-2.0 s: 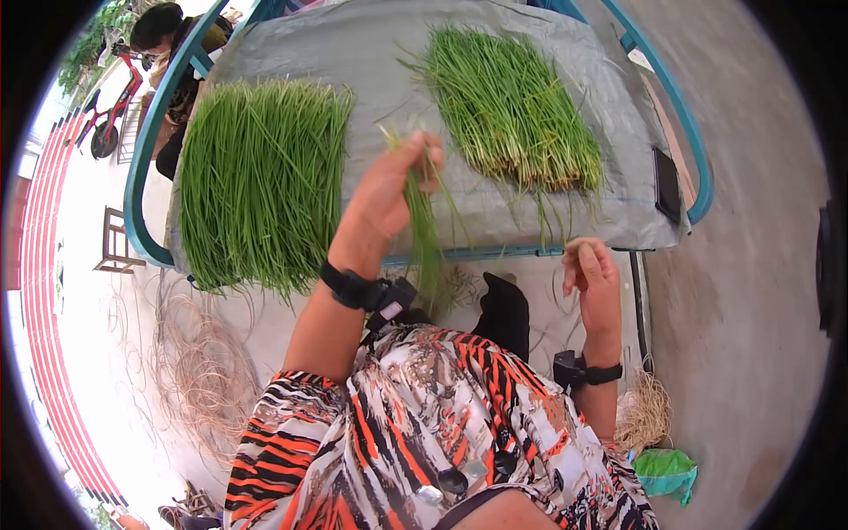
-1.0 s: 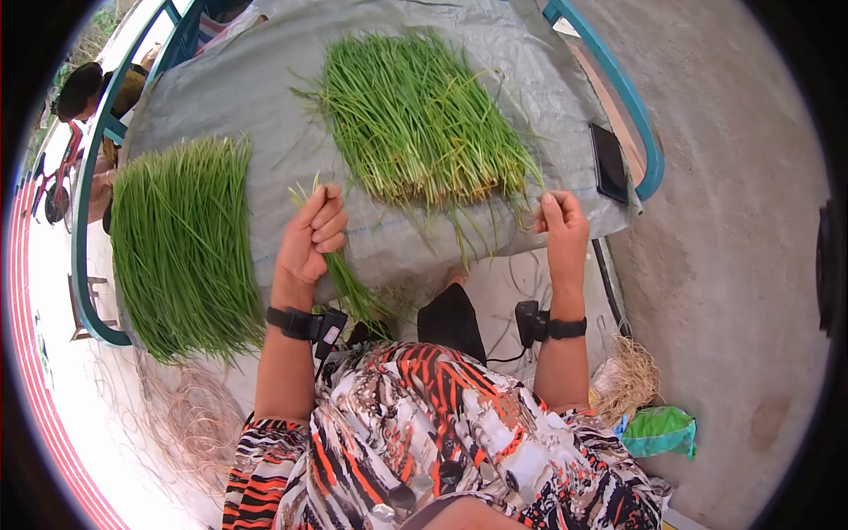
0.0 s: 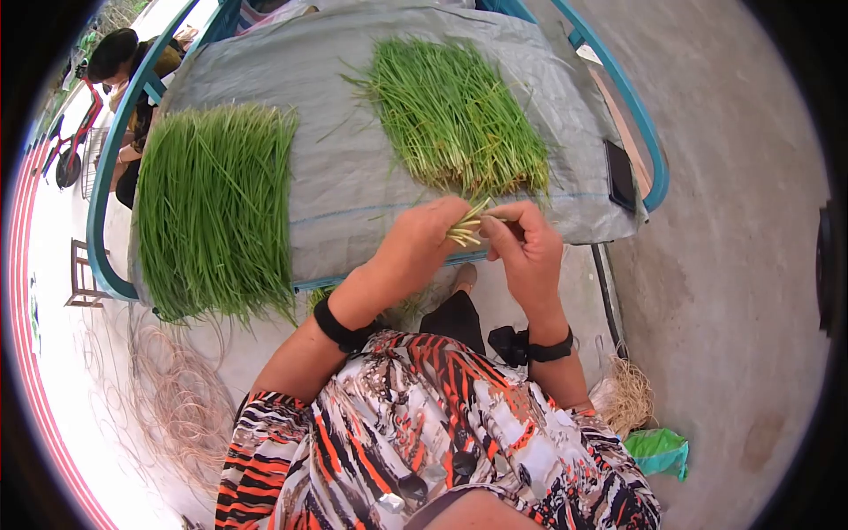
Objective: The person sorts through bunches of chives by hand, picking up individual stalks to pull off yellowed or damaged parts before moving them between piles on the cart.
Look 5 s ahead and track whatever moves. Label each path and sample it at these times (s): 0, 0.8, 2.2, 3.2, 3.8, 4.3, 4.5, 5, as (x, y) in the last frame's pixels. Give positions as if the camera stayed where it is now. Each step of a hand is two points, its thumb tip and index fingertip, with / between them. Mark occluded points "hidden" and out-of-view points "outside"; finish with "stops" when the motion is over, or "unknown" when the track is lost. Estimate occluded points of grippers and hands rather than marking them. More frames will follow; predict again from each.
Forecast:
small bunch of chives: (427, 252) (370, 222) (357, 218) (357, 223) (356, 223) (358, 223) stops
single chive stalk: (473, 215) (419, 200) (382, 204) (390, 192) (386, 196) (390, 192) (404, 195) (421, 204)
left hand: (468, 230)/(465, 222) (358, 145)/(368, 148) (345, 149)/(352, 150) stops
right hand: (490, 221)/(491, 216) (469, 230)/(455, 243) (415, 238)/(416, 226) (417, 215)/(405, 219) (442, 281)/(438, 272) (411, 211)/(395, 218) (445, 221)/(427, 228) (483, 254)/(466, 258)

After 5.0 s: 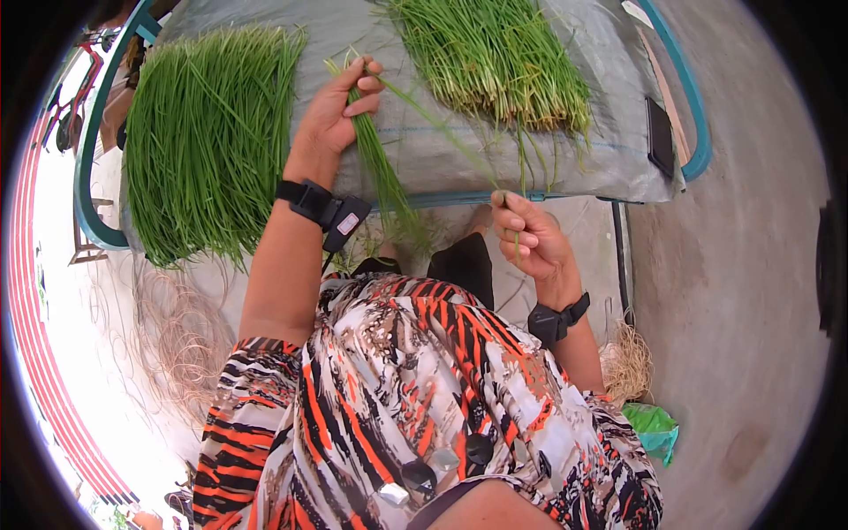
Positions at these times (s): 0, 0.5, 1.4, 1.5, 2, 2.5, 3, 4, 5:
small bunch of chives: (372, 148) (370, 143) (369, 134) (373, 137) (377, 143) (446, 165) (443, 176) (364, 141) (368, 141)
single chive stalk: (444, 130) (444, 154) hidden hidden hidden hidden hidden hidden hidden
single chive stalk: hidden hidden hidden hidden (562, 83) (520, 95) (523, 129) (407, 115) (421, 101)
left hand: (356, 61)/(368, 63) (361, 57)/(372, 60) (364, 55)/(376, 58) (362, 55)/(373, 59) (386, 60)/(390, 66) (494, 143)/(526, 105) (517, 131)/(538, 114) (315, 61)/(327, 63) (362, 36)/(374, 40)
right hand: (514, 196)/(494, 198) (502, 237)/(490, 239) (521, 96)/(528, 96) (515, 88)/(521, 91) (597, 118)/(583, 120) (567, 148)/(553, 155) (510, 135)/(505, 107) (630, 212)/(615, 216) (433, 121)/(421, 126)

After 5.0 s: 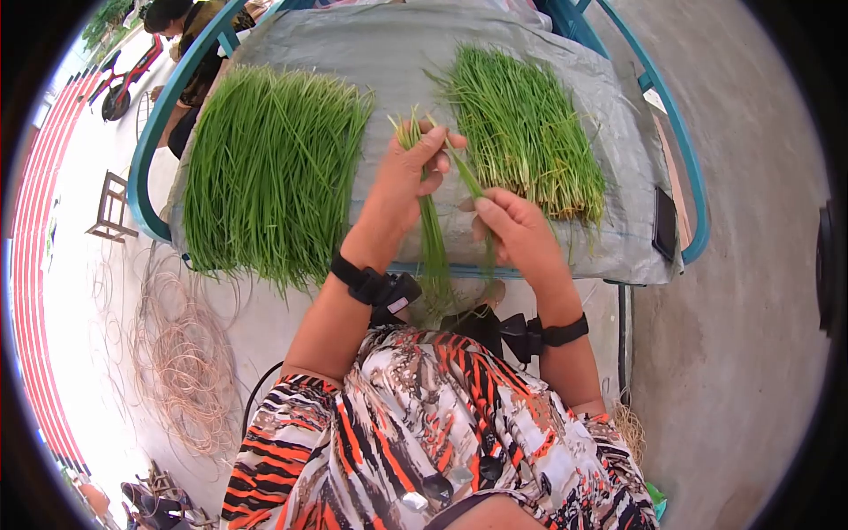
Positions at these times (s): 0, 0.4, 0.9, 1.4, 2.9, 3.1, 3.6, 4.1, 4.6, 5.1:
small bunch of chives: (428, 212) (437, 214) (434, 211) (436, 212) (412, 205) (407, 205) (406, 208) (422, 208) (484, 225) (505, 247)
single chive stalk: (473, 188) (486, 212) (490, 213) (486, 226) (447, 215) (440, 213) (440, 212) (456, 214) hidden hidden
single chive stalk: hidden hidden hidden hidden hidden hidden hidden (630, 206) (580, 224) (565, 226)
left hand: (438, 127)/(445, 131) (440, 126)/(451, 135) (427, 129)/(432, 137) (427, 130)/(435, 135) (402, 129)/(410, 134) (396, 128)/(407, 134) (403, 128)/(412, 135) (419, 129)/(430, 136) (544, 188)/(543, 182) (563, 243)/(559, 235)
right hand: (480, 205)/(468, 206) (491, 202)/(474, 217) (521, 241)/(508, 249) (535, 298)/(521, 305) (526, 306)/(519, 303) (569, 267)/(570, 260) (583, 214)/(586, 216) (660, 262)/(653, 257) (645, 253)/(632, 252) (580, 246)/(575, 235)

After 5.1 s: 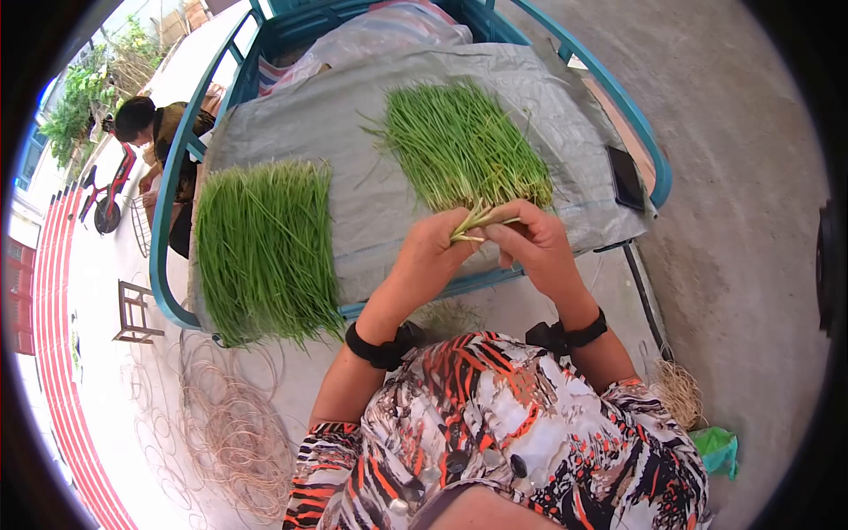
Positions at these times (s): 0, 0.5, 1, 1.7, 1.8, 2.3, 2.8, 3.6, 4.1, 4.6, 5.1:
small bunch of chives: (431, 258) (432, 260) (412, 255) (381, 254) (380, 254) (363, 255) (381, 250) (387, 248) (384, 247) (388, 248) (372, 238)
single chive stalk: (477, 221) (461, 233) (441, 232) (417, 242) (416, 244) (381, 237) hidden hidden hidden hidden hidden
single chive stalk: hidden hidden hidden hidden hidden hidden hidden hidden hidden (468, 194) (512, 165)
left hand: (480, 236)/(477, 231) (458, 212)/(466, 225) (390, 180)/(401, 182) (352, 192)/(359, 194) (350, 192)/(356, 195) (334, 196)/(339, 198) (352, 188)/(359, 185) (358, 190)/(366, 188) (355, 191)/(363, 191) (360, 191)/(369, 189) (352, 180)/(357, 182)
right hand: (495, 232)/(488, 225) (497, 199)/(481, 210) (458, 237)/(451, 253) (476, 290)/(469, 297) (475, 296)/(466, 302) (456, 307)/(451, 313) (448, 217)/(450, 210) (476, 179)/(480, 176) (434, 221)/(440, 217) (504, 215)/(499, 206) (559, 205)/(553, 194)

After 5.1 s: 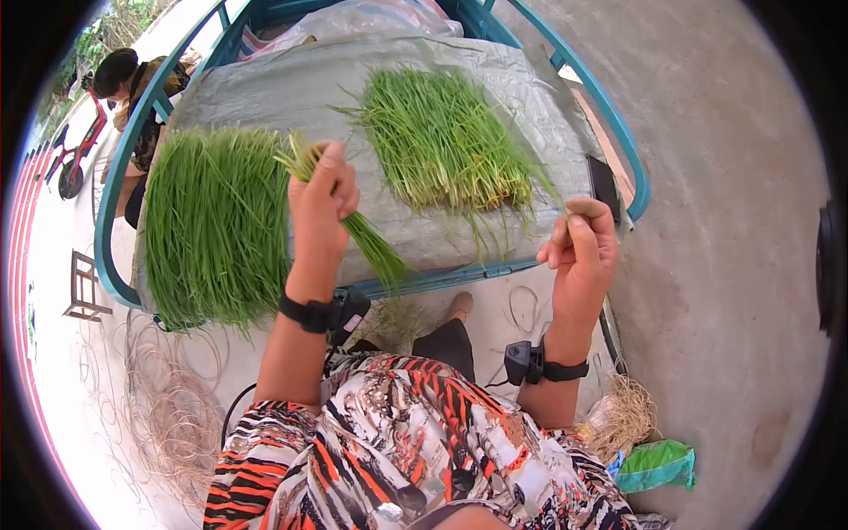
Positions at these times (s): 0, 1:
small bunch of chives: (355, 223) (432, 262)
single chive stalk: (533, 166) (485, 233)
left hand: (341, 149)/(347, 153) (487, 256)/(483, 250)
right hand: (576, 219)/(572, 206) (527, 220)/(526, 220)

